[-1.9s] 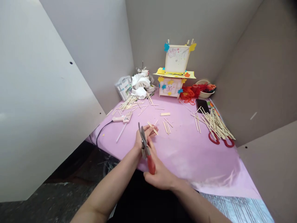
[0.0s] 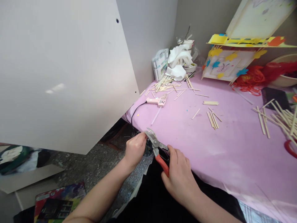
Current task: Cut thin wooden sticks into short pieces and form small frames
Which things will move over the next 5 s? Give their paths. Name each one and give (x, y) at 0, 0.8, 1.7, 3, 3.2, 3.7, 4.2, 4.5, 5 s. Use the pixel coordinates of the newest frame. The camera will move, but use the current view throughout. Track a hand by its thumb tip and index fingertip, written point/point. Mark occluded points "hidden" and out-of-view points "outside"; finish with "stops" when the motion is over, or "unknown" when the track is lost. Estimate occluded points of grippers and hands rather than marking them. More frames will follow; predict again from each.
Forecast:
red-handled pruning shears: (158, 150) (158, 151) (186, 142) (251, 101) (248, 103) (259, 101) stops
short wooden stick: hidden hidden (156, 142) (212, 106) (204, 104) (197, 105) (198, 106) (210, 105) (210, 112)
short wooden stick: hidden hidden (157, 142) (207, 108) (199, 107) (190, 110) (191, 111) stops
short wooden stick: (210, 120) (210, 120) (210, 120) (210, 120) (210, 120) (210, 120) (208, 113) (212, 106) (209, 113)
left hand: (146, 136)/(148, 137) (146, 137)/(148, 136) (159, 143)/(161, 141) (218, 106)/(216, 106) (210, 101)/(207, 101) (201, 104)/(198, 105) (199, 109)/(197, 110) (215, 104)/(210, 104) (215, 111)/(213, 113)
right hand: (169, 169)/(168, 147) (169, 168)/(166, 152) (192, 162)/(188, 145) (241, 109)/(255, 108) (234, 107)/(249, 104) (215, 118)/(212, 119) (216, 118)/(212, 119) (217, 111)/(215, 113) (213, 114)/(210, 116)

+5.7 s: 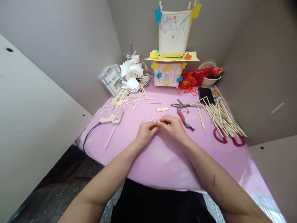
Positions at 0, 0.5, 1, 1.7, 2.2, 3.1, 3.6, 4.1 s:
red-handled pruning shears: (183, 110) (183, 110) (186, 99) (133, 178) (118, 167) (101, 180) (103, 178) (118, 157)
short wooden stick: (158, 123) (159, 126) (153, 123) (139, 132) (96, 158) hidden hidden (87, 167)
short wooden stick: (159, 123) (157, 123) (154, 124) (141, 132) hidden hidden hidden (92, 164)
left hand: (159, 128)/(162, 125) (159, 128)/(162, 128) (155, 123)/(157, 124) (141, 130)/(141, 128) (97, 159)/(103, 152) (84, 173)/(91, 168) (86, 172)/(94, 170) (90, 170)/(94, 164)
right hand: (159, 123)/(157, 124) (170, 116)/(173, 113) (189, 111)/(190, 113) (136, 196)/(132, 159) (131, 174)/(126, 155) (115, 187)/(106, 168) (114, 182)/(112, 177) (126, 167)/(125, 158)

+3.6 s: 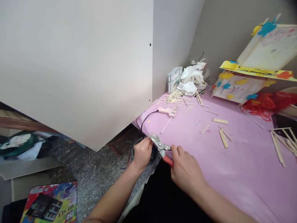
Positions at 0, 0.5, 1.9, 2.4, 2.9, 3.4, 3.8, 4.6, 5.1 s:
red-handled pruning shears: (165, 152) (186, 142) (284, 135) (282, 136) (282, 138) (281, 138) (276, 137) (269, 136) (269, 135)
short wooden stick: hidden (156, 137) (215, 116) (224, 132) (223, 137) (223, 128) stops
short wooden stick: hidden (156, 137) (198, 126) hidden hidden hidden hidden (201, 124) (201, 124)
short wooden stick: (222, 139) (222, 139) (222, 139) (222, 139) (223, 138) (217, 130) stops
left hand: (152, 141)/(154, 142) (159, 140)/(160, 138) (216, 122)/(213, 123) (226, 136)/(222, 135) (222, 136)/(223, 136) (223, 131)/(222, 131) (227, 133)/(226, 134) stops
right hand: (175, 159)/(173, 154) (192, 153)/(192, 145) (268, 149)/(274, 139) (267, 151)/(271, 140) (266, 151)/(269, 140) (265, 149)/(269, 141) (262, 149)/(266, 140) (258, 149)/(261, 139) (259, 150)/(262, 139)

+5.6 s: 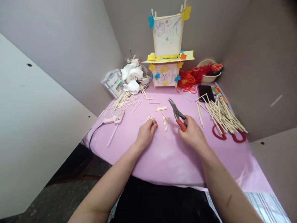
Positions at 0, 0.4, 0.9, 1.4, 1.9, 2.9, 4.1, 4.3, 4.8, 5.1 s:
red-handled pruning shears: (178, 116) (178, 116) (178, 115) (135, 154) (121, 162) (102, 167) (106, 174) (108, 173) (108, 161) (120, 152)
short wooden stick: (153, 121) (153, 121) (152, 121) (117, 143) hidden hidden hidden hidden (100, 169) (97, 174)
short wooden stick: (154, 121) (154, 121) (153, 121) hidden hidden hidden hidden hidden (104, 167) (104, 170)
left hand: (156, 125)/(157, 127) (156, 125)/(157, 126) (154, 125)/(155, 128) (117, 146)/(120, 146) (108, 155)/(112, 154) (94, 166)/(98, 165) (98, 175)/(103, 171) (100, 175)/(104, 171) (100, 173)/(104, 171) (99, 172)/(103, 168)
right hand: (181, 128)/(182, 117) (181, 128)/(182, 117) (180, 129)/(181, 117) (145, 163)/(141, 146) (130, 173)/(126, 154) (115, 173)/(113, 168) (120, 180)/(117, 171) (122, 180)/(118, 171) (120, 168)/(119, 161) (127, 166)/(122, 155)

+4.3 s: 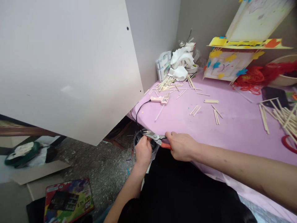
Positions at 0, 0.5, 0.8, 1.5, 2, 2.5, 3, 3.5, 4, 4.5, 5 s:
red-handled pruning shears: (159, 139) (166, 129) (185, 123) (239, 117) (229, 120) (228, 120) (229, 120) (241, 116) (246, 100) stops
short wooden stick: hidden (150, 134) (157, 136) (213, 112) hidden hidden hidden (211, 109) (195, 98) (197, 99) hidden
short wooden stick: hidden (151, 135) (158, 136) hidden hidden hidden hidden (207, 113) (187, 104) (185, 109) (189, 109)
left hand: (149, 139)/(151, 138) (151, 137)/(153, 137) (160, 134)/(161, 133) (213, 114)/(215, 117) (210, 113)/(215, 115) (211, 113)/(216, 115) (211, 113)/(214, 115) (211, 113)/(213, 116) (195, 102)/(194, 105) (198, 102)/(196, 102) (216, 113)/(215, 114)
right hand: (173, 149)/(169, 141) (178, 138)/(175, 132) (193, 137)/(186, 127) (245, 131)/(241, 117) (245, 131)/(238, 120) (245, 131)/(237, 120) (239, 127)/(239, 126) (246, 130)/(242, 120) (241, 110)/(243, 104) (243, 113)/(246, 106) (243, 114)/(247, 106)

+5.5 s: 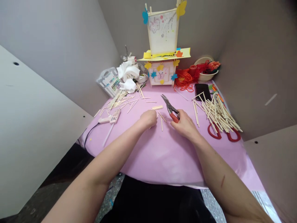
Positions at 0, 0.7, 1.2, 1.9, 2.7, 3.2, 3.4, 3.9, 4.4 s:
red-handled pruning shears: (172, 110) (170, 112) (169, 113) (167, 131) (161, 130) (161, 129) (163, 129) (164, 128) (167, 129)
right hand: (172, 120)/(175, 113) (171, 121)/(173, 115) (170, 122)/(172, 115) (173, 142)/(174, 127) (166, 141)/(169, 128) (166, 140)/(171, 136) (168, 140)/(172, 135) (169, 140)/(173, 133) (172, 143)/(173, 135)

